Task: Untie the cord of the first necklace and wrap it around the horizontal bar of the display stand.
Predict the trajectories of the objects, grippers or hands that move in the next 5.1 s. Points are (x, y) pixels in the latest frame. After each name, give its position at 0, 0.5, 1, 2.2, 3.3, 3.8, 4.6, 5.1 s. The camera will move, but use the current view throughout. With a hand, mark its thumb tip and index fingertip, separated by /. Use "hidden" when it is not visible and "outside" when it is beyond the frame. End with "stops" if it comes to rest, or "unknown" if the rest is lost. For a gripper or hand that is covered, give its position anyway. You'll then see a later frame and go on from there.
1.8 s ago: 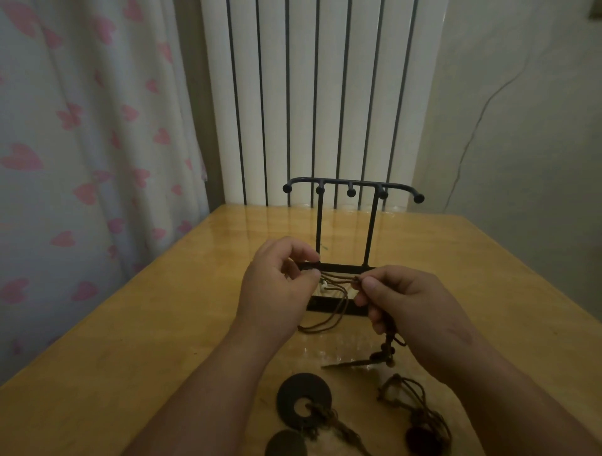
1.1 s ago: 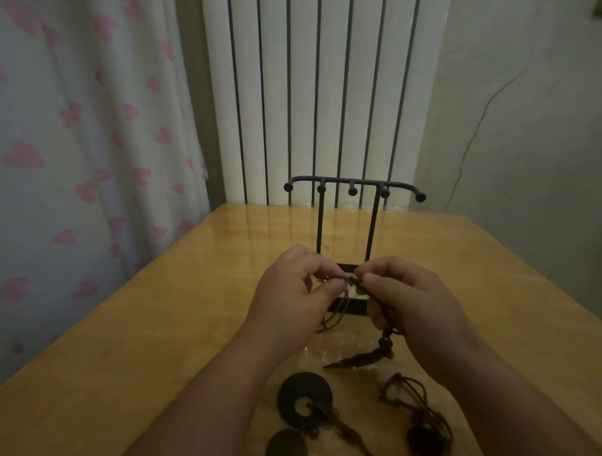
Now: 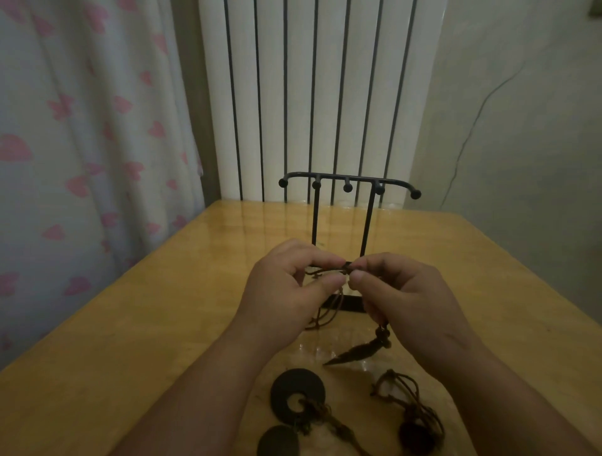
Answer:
left hand: (345, 273)/(352, 255) (341, 278)/(346, 273) (342, 280)/(345, 277) (341, 273)/(345, 280) (335, 270)/(344, 281) (338, 279)/(345, 288) stops
right hand: (352, 268)/(341, 270) (354, 269)/(340, 290) (356, 273)/(344, 278) (348, 285)/(348, 269) (352, 291)/(363, 280) (351, 293)/(358, 283) (348, 298)/(350, 288) (343, 295)/(341, 289)

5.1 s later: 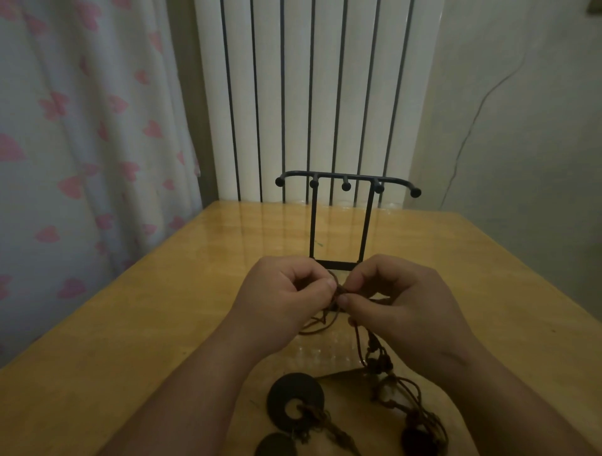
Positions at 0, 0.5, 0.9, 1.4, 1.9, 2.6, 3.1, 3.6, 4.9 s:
brown cord necklace with feather pendant: (350, 324) (347, 326) (344, 326) (342, 320) (332, 321) (336, 309) (333, 308) (335, 310) (333, 320)
left hand: (333, 280)/(346, 294) (334, 278)/(340, 293) (338, 270)/(338, 292) (333, 273)/(338, 288) (326, 267)/(335, 283) (306, 261)/(322, 269) (318, 269)/(337, 267) (334, 277)/(344, 278) (322, 274)/(337, 288)
right hand: (342, 297)/(341, 291) (343, 297)/(340, 291) (341, 295)/(336, 295) (355, 280)/(350, 281) (334, 285)/(342, 263) (381, 265)/(381, 271) (395, 250)/(384, 251) (406, 259)/(400, 242) (376, 272)/(376, 247)

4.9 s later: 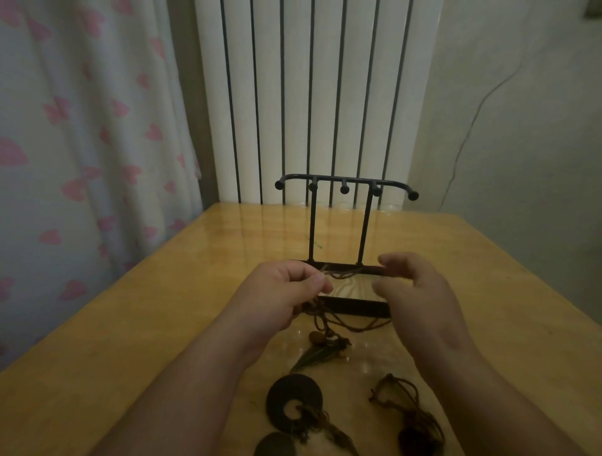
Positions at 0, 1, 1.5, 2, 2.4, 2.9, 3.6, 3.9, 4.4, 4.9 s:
brown cord necklace with feather pendant: (331, 322) (341, 325) (339, 328) (331, 320) (327, 305) (320, 318) (345, 323) (338, 322) (330, 301) (339, 305)
left hand: (320, 276)/(335, 290) (312, 275)/(326, 260) (315, 269)/(329, 273) (301, 253)/(317, 252) (290, 248)/(305, 251) (297, 252)/(310, 254) (324, 320)/(335, 272) (341, 312)/(338, 273) (323, 298)/(339, 297) (334, 294)/(338, 280)
right hand: (374, 275)/(374, 249) (398, 246)/(375, 258) (382, 266)/(380, 236) (345, 339)/(333, 316) (373, 268)/(362, 268) (311, 337)/(319, 310) (357, 267)/(343, 293) (363, 262)/(350, 287) (374, 260)/(358, 274) (371, 274)/(386, 248)

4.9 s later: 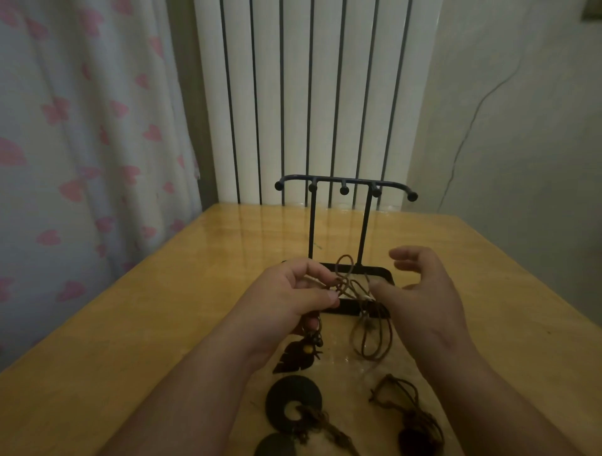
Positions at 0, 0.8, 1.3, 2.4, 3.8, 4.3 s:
brown cord necklace with feather pendant: (339, 306) (339, 315) (341, 315) (348, 317) (342, 324) (341, 312)
left hand: (334, 294)/(338, 281) (332, 298)/(335, 275) (336, 305)/(335, 287) (331, 267)/(335, 279) (331, 276)/(336, 286) (309, 256)/(322, 267)
right hand: (371, 275)/(386, 249) (357, 289)/(350, 276) (345, 280)/(350, 274) (366, 276)/(361, 275) (353, 285)/(349, 284) (366, 280)/(353, 271)

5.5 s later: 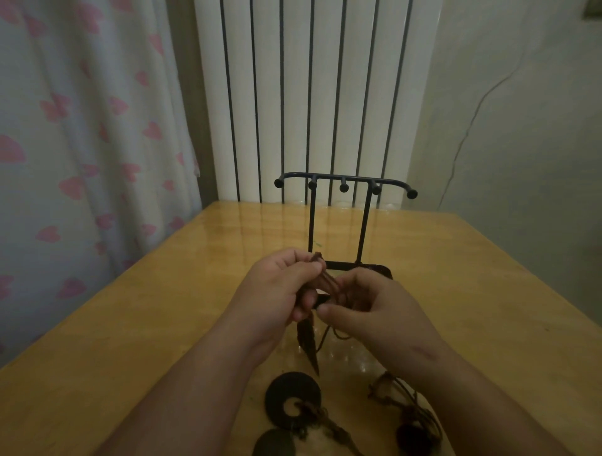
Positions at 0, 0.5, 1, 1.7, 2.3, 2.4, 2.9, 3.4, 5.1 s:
brown cord necklace with feather pendant: (315, 315) (323, 294) (328, 301) (361, 322) (338, 334) (332, 339) (318, 334) (336, 310) (335, 298)
left hand: (316, 263)/(329, 270) (280, 245)/(289, 250) (287, 252)/(296, 264) (350, 335)/(351, 310) (316, 269)/(335, 270) (321, 271)/(334, 265) (307, 265)/(325, 262) (304, 281)/(316, 261) (278, 232)/(296, 242)
right hand: (319, 306)/(321, 295) (377, 259)/(357, 273) (391, 249)/(371, 253) (403, 248)/(384, 250) (384, 269)/(387, 242) (376, 272)/(374, 250) (308, 326)/(316, 317) (401, 251)/(380, 264) (335, 276)/(325, 288)

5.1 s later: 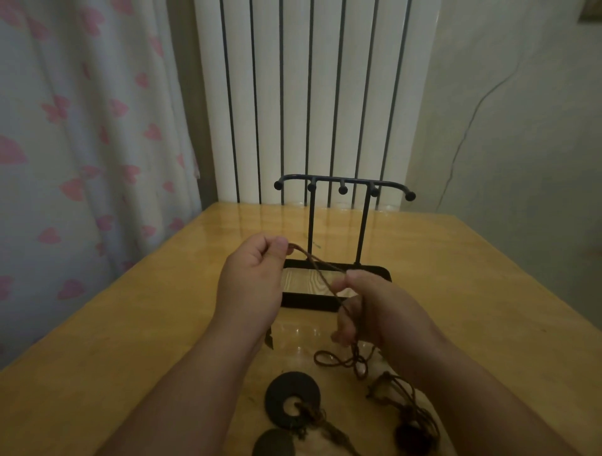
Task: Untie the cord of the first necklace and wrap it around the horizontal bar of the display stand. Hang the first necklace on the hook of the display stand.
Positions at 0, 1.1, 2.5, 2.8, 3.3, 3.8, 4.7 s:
brown cord necklace with feather pendant: (334, 299) (344, 306) (324, 293) (320, 292) (311, 291) (310, 302) (324, 268)
left hand: (278, 234)/(295, 243) (325, 273)/(340, 287) (289, 249)/(304, 264) (277, 246)/(294, 259) (263, 236)/(268, 263) (297, 244)/(312, 245) (338, 165)/(343, 129)
right hand: (334, 278)/(324, 289) (385, 245)/(359, 273) (392, 270)/(363, 261) (382, 286)/(360, 261) (435, 256)/(420, 256) (375, 286)/(365, 320) (303, 288)/(296, 284)

